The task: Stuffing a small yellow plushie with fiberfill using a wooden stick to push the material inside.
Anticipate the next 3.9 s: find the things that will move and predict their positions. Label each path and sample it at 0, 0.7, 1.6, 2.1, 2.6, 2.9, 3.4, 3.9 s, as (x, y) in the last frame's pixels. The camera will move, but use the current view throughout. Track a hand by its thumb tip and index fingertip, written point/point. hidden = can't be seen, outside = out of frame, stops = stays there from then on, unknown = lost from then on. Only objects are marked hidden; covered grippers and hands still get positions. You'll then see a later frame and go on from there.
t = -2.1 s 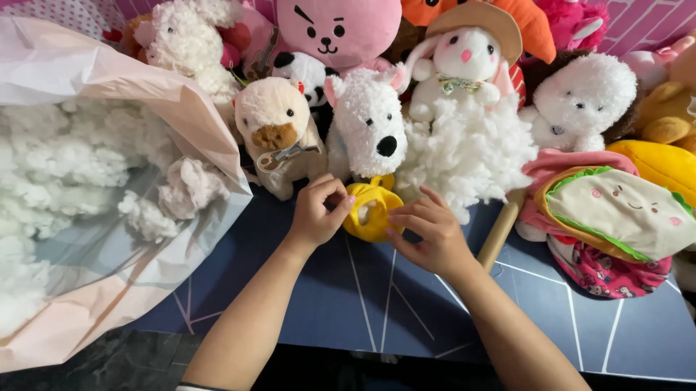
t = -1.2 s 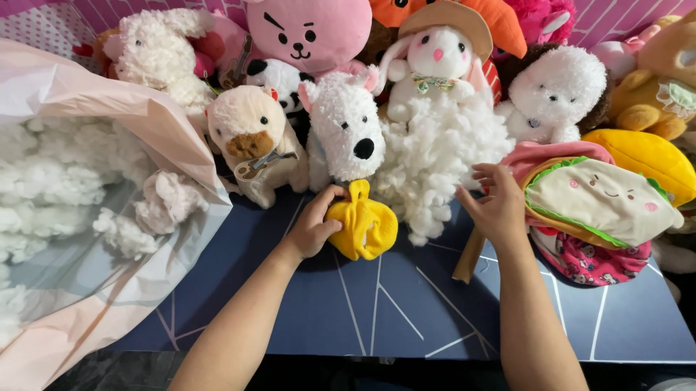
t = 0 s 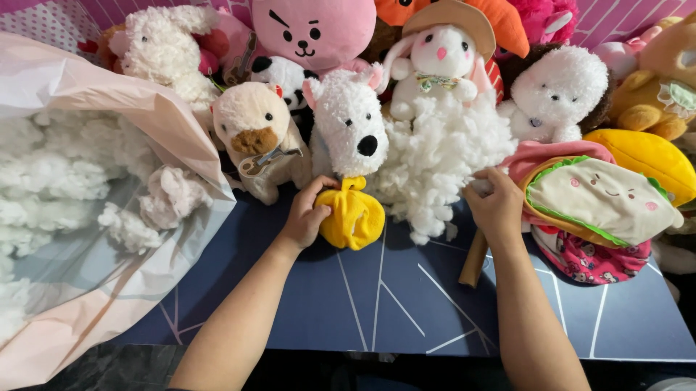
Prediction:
small tuft of white fiberfill: (481, 187) (504, 193) (473, 210) (481, 207) (480, 205) (481, 213) (392, 209) (371, 219)
left hand: (329, 210)/(339, 189) (329, 208)/(337, 193) (328, 209)/(339, 193) (324, 194)/(310, 197) (342, 209)/(329, 214) (338, 206)/(325, 217) (349, 205)/(343, 215) (352, 209)/(346, 221)
right hand: (470, 188)/(477, 177) (535, 180)/(535, 182) (483, 219)/(481, 191) (480, 215)/(478, 196) (477, 212)/(478, 189) (483, 212)/(490, 201) (394, 209)/(413, 208) (384, 232)/(384, 205)

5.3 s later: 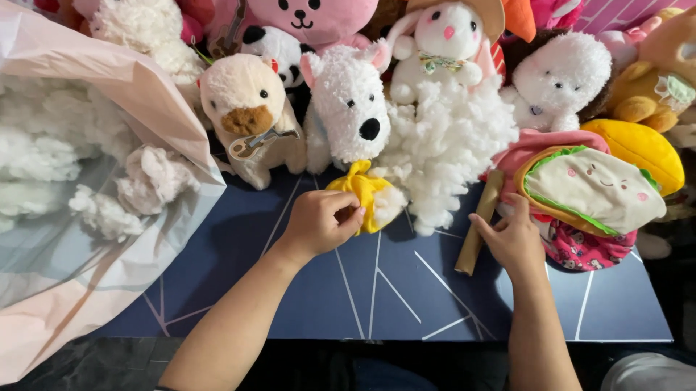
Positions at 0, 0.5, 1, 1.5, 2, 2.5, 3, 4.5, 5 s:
small yellow plushie: (362, 199) (363, 200) (362, 195) (375, 192) (375, 200) (373, 202) (372, 203) (366, 189) (373, 194)
brown wooden stick: (480, 222) (513, 216) (459, 220) (413, 249) (489, 211) (465, 204) (465, 199) (431, 220) (421, 231)
small tuft of white fiberfill: (388, 202) (383, 202) (372, 197) hidden hidden hidden hidden hidden hidden
left hand: (361, 209)/(355, 217) (355, 204)/(350, 211) (353, 192)/(346, 202) (380, 213)/(370, 224) (366, 204)/(356, 215) (366, 209)/(354, 217) (364, 210)/(353, 216) (355, 193)/(347, 201) (371, 206)/(361, 217)
right hand: (473, 218)/(507, 203) (514, 216)/(522, 187) (447, 222)/(426, 211) (380, 233)/(375, 231) (500, 205)/(478, 196) (471, 195)/(452, 197) (473, 186)/(456, 190) (416, 215)/(425, 203) (409, 229)/(395, 209)

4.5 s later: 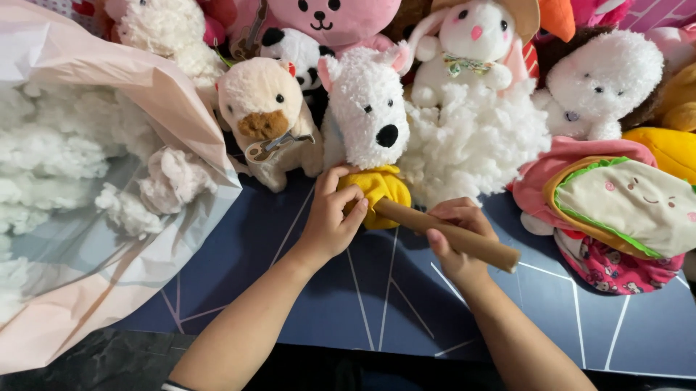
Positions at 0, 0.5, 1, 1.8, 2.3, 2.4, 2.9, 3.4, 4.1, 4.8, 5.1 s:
small yellow plushie: (377, 197) (383, 203) (386, 208) (373, 210) (379, 201) (375, 201) (365, 209) (371, 214) (365, 211) stops
brown wooden stick: (444, 234) (432, 245) (450, 229) (441, 229) (405, 263) (410, 256) (437, 229) (420, 254) (437, 227) (407, 251) (410, 248)
left hand: (366, 201)/(358, 208) (381, 216)/(371, 226) (374, 217)/(367, 226) (362, 187)/(366, 178) (355, 187)/(363, 172) (351, 184)/(359, 169) (346, 178)/(365, 177) (363, 195)/(379, 183) (355, 187)/(360, 169) (362, 192)/(359, 174) (361, 187)/(370, 177)
right hand: (427, 228)/(438, 215) (419, 242)/(406, 220) (435, 223)/(435, 211) (435, 227)/(431, 223) (380, 250)/(377, 238) (385, 244)/(382, 243) (432, 227)/(423, 216) (397, 244)/(392, 232) (417, 222)/(423, 216) (402, 262)/(393, 246) (403, 249)/(393, 238)

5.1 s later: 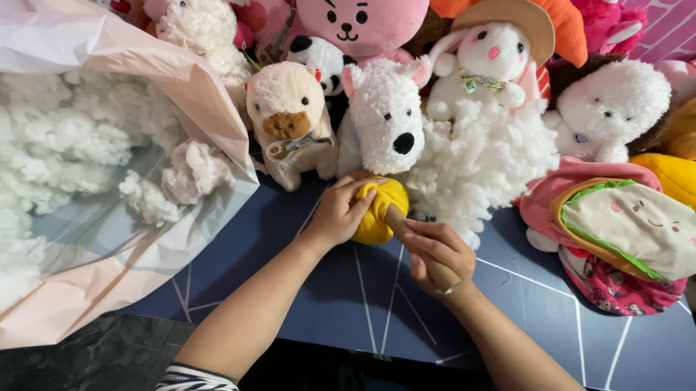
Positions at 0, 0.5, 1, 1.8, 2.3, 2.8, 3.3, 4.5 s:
brown wooden stick: (421, 249) (441, 226) (420, 246) (424, 241) (433, 245) (428, 242) (428, 247) (423, 266)
left hand: (376, 189)/(384, 180) (388, 198)/(397, 195) (362, 177)/(364, 179) (369, 204)/(372, 168) (370, 198)/(378, 174) (375, 190)/(386, 190) (349, 183)/(367, 173) (365, 188)/(376, 171)
right hand: (414, 249)/(405, 238) (429, 217)/(415, 214) (417, 257)/(409, 245) (420, 250)/(411, 232) (437, 254)/(422, 236) (427, 248)/(415, 239) (420, 254)/(412, 238) (411, 270)/(400, 250)

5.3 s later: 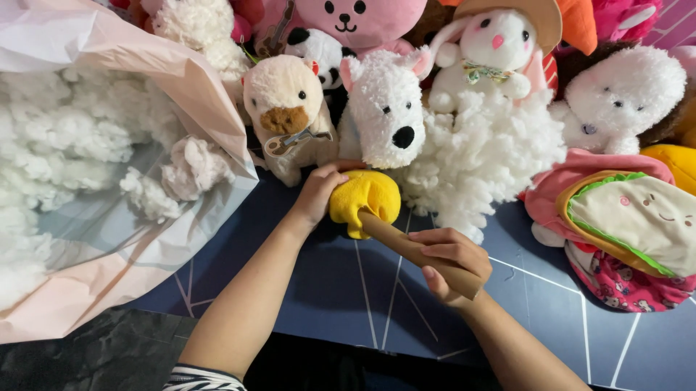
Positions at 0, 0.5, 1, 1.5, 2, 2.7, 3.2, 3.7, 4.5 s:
small yellow plushie: (365, 201) (368, 196) (369, 196) (370, 195) (369, 197) (381, 200) (372, 206) (373, 202) (370, 200)
brown wooden stick: (419, 254) (418, 249) (429, 245) (419, 236) (423, 234) (409, 252) (431, 233) (447, 229) (436, 233)
left hand: (351, 173)/(365, 163) (358, 170)/(366, 159) (360, 169)/(364, 163) (354, 165)/(362, 161) (356, 168)/(365, 164) (365, 174)/(371, 165) (364, 178)/(368, 165) (363, 179)/(368, 166) (369, 183)/(368, 166)
right hand: (424, 268)/(420, 253) (422, 259)/(408, 246) (440, 255)/(424, 239) (431, 248)/(419, 234) (440, 245)/(423, 231) (395, 248)/(386, 241) (427, 232)/(418, 220) (456, 230)/(442, 222) (439, 234)/(427, 225)

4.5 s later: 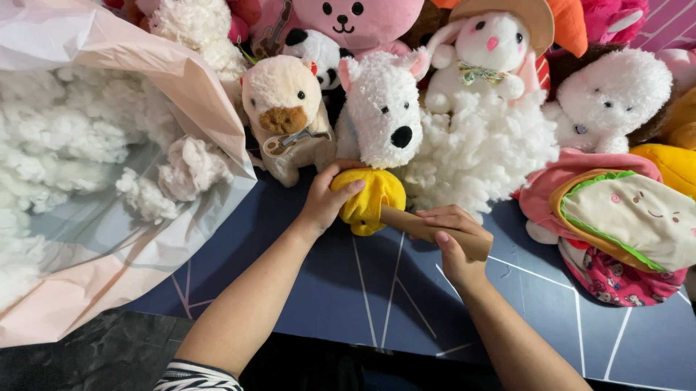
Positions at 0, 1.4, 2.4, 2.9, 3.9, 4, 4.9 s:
brown wooden stick: (434, 231) (404, 253) (443, 230) (441, 219) (420, 251) (423, 250) (423, 236)
left hand: (367, 182)/(366, 166) (361, 175)/(363, 163) (365, 185)/(379, 171) (362, 180)/(372, 165) (367, 177)/(379, 172) (361, 174)/(372, 169) (371, 187)/(388, 180)
right hand: (437, 232)/(425, 224) (389, 253)/(381, 239) (447, 228)/(434, 223) (456, 217)/(443, 211) (408, 249)/(401, 237) (419, 256)/(410, 238) (420, 238)/(412, 226)

